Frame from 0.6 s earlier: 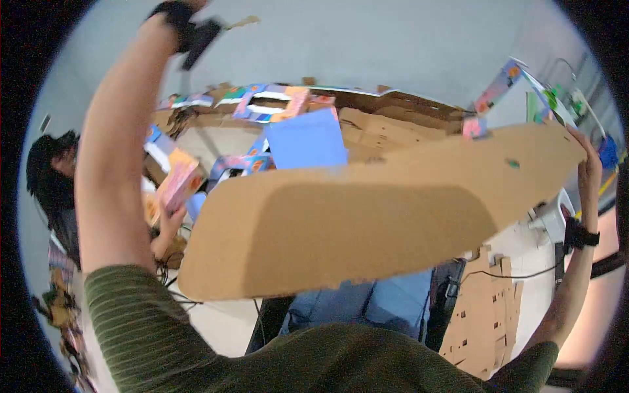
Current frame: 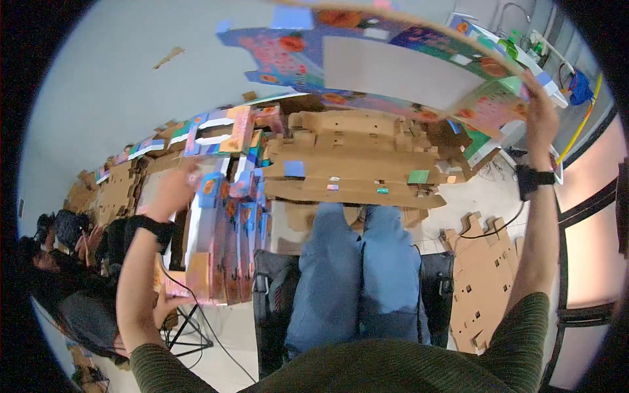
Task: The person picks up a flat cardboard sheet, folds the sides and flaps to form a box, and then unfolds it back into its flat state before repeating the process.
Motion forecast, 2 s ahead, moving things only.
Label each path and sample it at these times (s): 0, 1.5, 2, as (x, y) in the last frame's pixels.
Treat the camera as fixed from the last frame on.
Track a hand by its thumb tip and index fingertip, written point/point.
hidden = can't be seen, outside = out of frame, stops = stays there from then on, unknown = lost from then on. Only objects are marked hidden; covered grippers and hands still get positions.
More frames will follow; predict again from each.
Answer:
colorful printed cardboard sheet with white panel: (393, 69) (455, 83) (455, 83)
flat brown die-cut cardboard box blank: (354, 170) (350, 171) (365, 157)
left hand: (198, 178)/(197, 164) (313, 208)/(315, 196) (320, 174)/(323, 153)
right hand: (530, 92)/(527, 75) (422, 198)/(418, 193) (421, 175)/(416, 171)

